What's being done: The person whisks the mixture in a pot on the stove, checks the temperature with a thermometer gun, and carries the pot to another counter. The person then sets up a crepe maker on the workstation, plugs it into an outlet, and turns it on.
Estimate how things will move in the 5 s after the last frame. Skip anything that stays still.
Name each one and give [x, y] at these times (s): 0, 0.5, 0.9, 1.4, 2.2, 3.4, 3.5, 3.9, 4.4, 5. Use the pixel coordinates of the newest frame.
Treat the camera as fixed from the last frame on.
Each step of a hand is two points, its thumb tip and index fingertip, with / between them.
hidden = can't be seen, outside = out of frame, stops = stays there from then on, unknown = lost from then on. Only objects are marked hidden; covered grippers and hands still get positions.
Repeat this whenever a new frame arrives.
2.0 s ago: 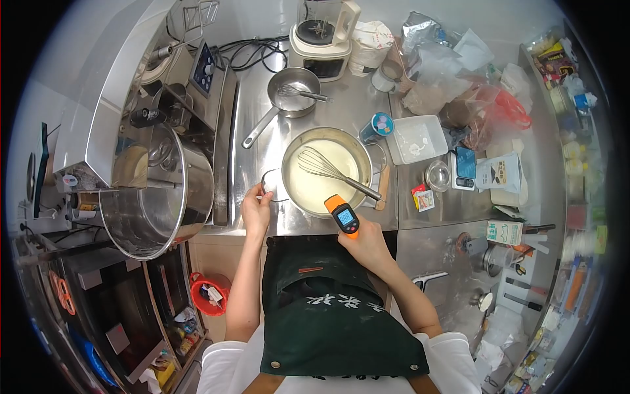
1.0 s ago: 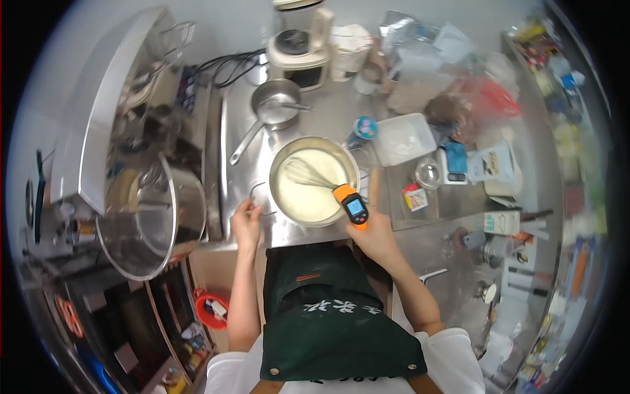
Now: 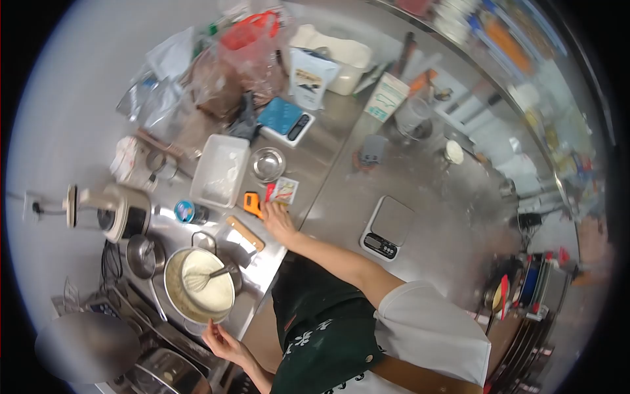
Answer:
white kitchen scale with steel top: [387, 228] [387, 228] [387, 228] [387, 228] [387, 228] [400, 224] [403, 222] [408, 181] [374, 131] [384, 188]
gray-blue smartphone: [372, 150] [372, 150] [372, 150] [372, 150] [372, 150] [372, 150] [372, 150] [370, 132] [341, 100] hidden
left hand: [219, 326]/[211, 321] [302, 316]/[302, 316] [361, 347]/[373, 343] unknown
right hand: [269, 219]/[266, 204] [360, 313]/[365, 304] [364, 365]/[366, 363] outside/[390, 393] [410, 371]/[409, 369] [402, 237]/[401, 237] [407, 234]/[404, 233] [410, 202]/[407, 201] [376, 160]/[380, 159] [335, 281]/[314, 293]

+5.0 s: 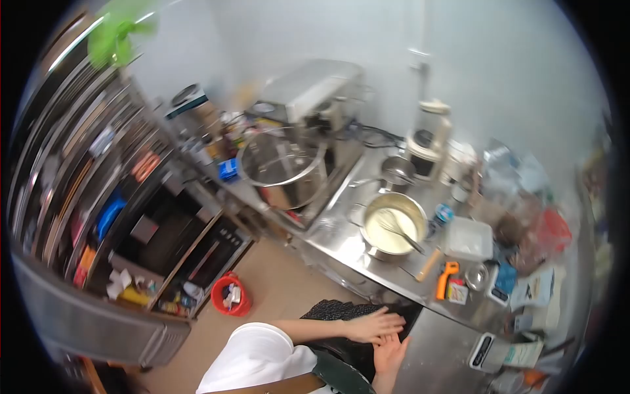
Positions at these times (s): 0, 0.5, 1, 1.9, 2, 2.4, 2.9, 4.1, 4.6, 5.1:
light blue electric cooktop: [187, 102] [187, 102] [187, 102] [187, 102] [187, 102] [198, 114] [197, 105] [281, 14] [390, 334] outside
crepe pan with cream handle: [185, 96] [185, 96] [185, 96] [185, 96] [185, 96] [185, 96] [186, 94] outside [357, 242] outside
black power plug with cord: hidden hidden hidden hidden hidden [226, 92] hidden [192, 96] outside outside
left hand: [379, 343]/[397, 325] [258, 285]/[255, 270] [181, 189]/[177, 181] [170, 86]/[167, 85] [164, 88]/[161, 87] [160, 114]/[161, 119] [167, 103]/[164, 114] outside/[251, 2] [371, 135]/[380, 148] outside
right hand: [413, 338]/[395, 323] [258, 259]/[249, 263] [192, 118]/[192, 118] [233, 101]/[231, 103] [230, 86]/[228, 87] [229, 72]/[228, 75] [220, 80]/[220, 83] outside outside outside

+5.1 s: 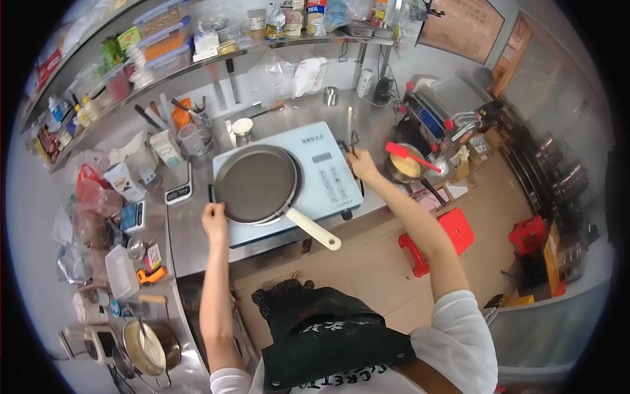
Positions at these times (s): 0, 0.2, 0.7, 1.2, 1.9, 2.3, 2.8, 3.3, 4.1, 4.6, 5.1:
light blue electric cooktop: [287, 184] [304, 176] [311, 166] stops
crepe pan with cream handle: [256, 184] [283, 172] [298, 161] stops
black power plug with cord: [366, 208] [375, 176] [384, 140] [390, 139] [417, 33] [403, 26] [403, 26] [402, 28] [397, 29] hidden hidden
left hand: [221, 204]/[222, 211] [253, 185]/[252, 191] [277, 171]/[276, 177] [267, 155]/[263, 162] [299, 150]/[295, 149] [338, 158]/[332, 154] [349, 153]/[343, 147] [350, 147]/[345, 141] [353, 151]/[351, 145] unknown
right hand: [348, 155]/[346, 158] [356, 156]/[354, 155] [352, 144]/[350, 144] [385, 140]/[389, 138] [411, 36]/[414, 37] [397, 28]/[400, 30] [400, 29]/[400, 30] [397, 30]/[401, 32] [392, 33]/[396, 33] unknown

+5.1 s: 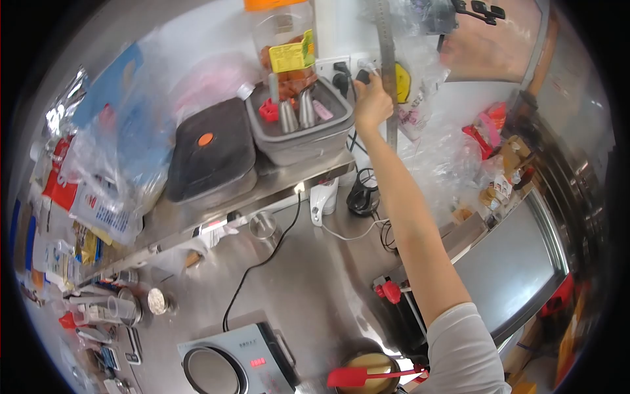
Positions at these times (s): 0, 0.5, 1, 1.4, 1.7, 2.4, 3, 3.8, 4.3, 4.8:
light blue electric cooktop: [235, 362] [235, 362] [238, 364] [238, 364] [247, 373] [246, 382] stops
crepe pan with cream handle: [213, 371] [213, 371] [216, 370] [217, 368] [227, 378] [225, 390] [229, 386] stops

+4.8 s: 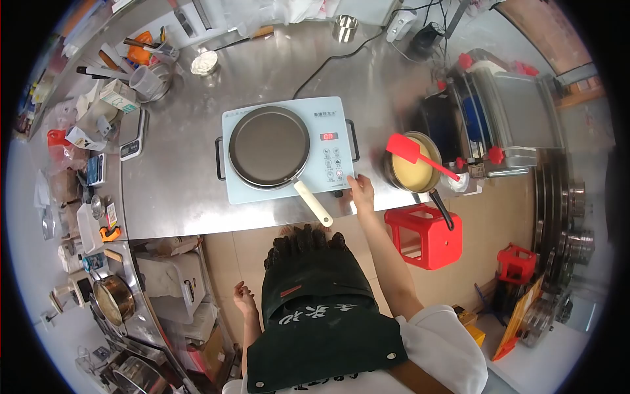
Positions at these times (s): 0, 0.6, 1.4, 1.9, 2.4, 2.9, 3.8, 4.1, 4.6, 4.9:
light blue electric cooktop: [287, 150] [287, 150] [287, 150] [287, 150] [287, 150] [287, 150] [287, 150] [287, 150] [295, 151] [303, 153]
crepe pan with cream handle: [269, 147] [269, 147] [269, 147] [269, 147] [269, 147] [269, 147] [269, 147] [269, 147] [277, 148] [287, 151]
left hand: [244, 287]/[244, 282] [246, 287]/[246, 282] [251, 288]/[250, 283] [253, 290]/[252, 286] [252, 291]/[252, 286] [253, 291]/[252, 287] [240, 285]/[238, 280] [214, 198]/[210, 191] [227, 182]/[226, 172] [235, 185]/[234, 175]
right hand: [348, 177]/[356, 176] [339, 164]/[343, 166] [335, 191]/[340, 192] [335, 195]/[340, 193] [336, 194]/[337, 194] [338, 194]/[336, 196] [349, 188]/[345, 190] [359, 161]/[359, 156] [365, 161]/[364, 155] [373, 165]/[375, 160]

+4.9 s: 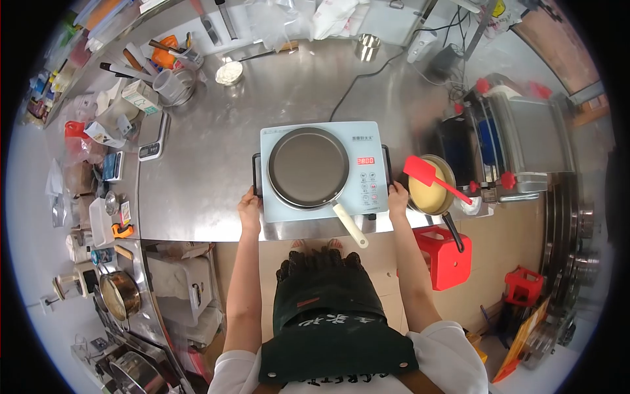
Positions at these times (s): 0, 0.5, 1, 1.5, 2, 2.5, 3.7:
crepe pan with cream handle: [308, 167] [309, 171] [310, 172] [321, 154] [328, 145] [309, 175] [305, 175]
left hand: [255, 197]/[254, 186] [257, 203]/[254, 193] [305, 198]/[287, 174] [356, 184]/[346, 146] [347, 212]/[335, 176] [297, 284]/[293, 273] [303, 328]/[305, 323]
right hand: [390, 186]/[392, 181] [339, 230]/[341, 208] [337, 233]/[344, 213] [357, 232]/[364, 213] [365, 227]/[372, 205] [341, 235]/[345, 217] unknown

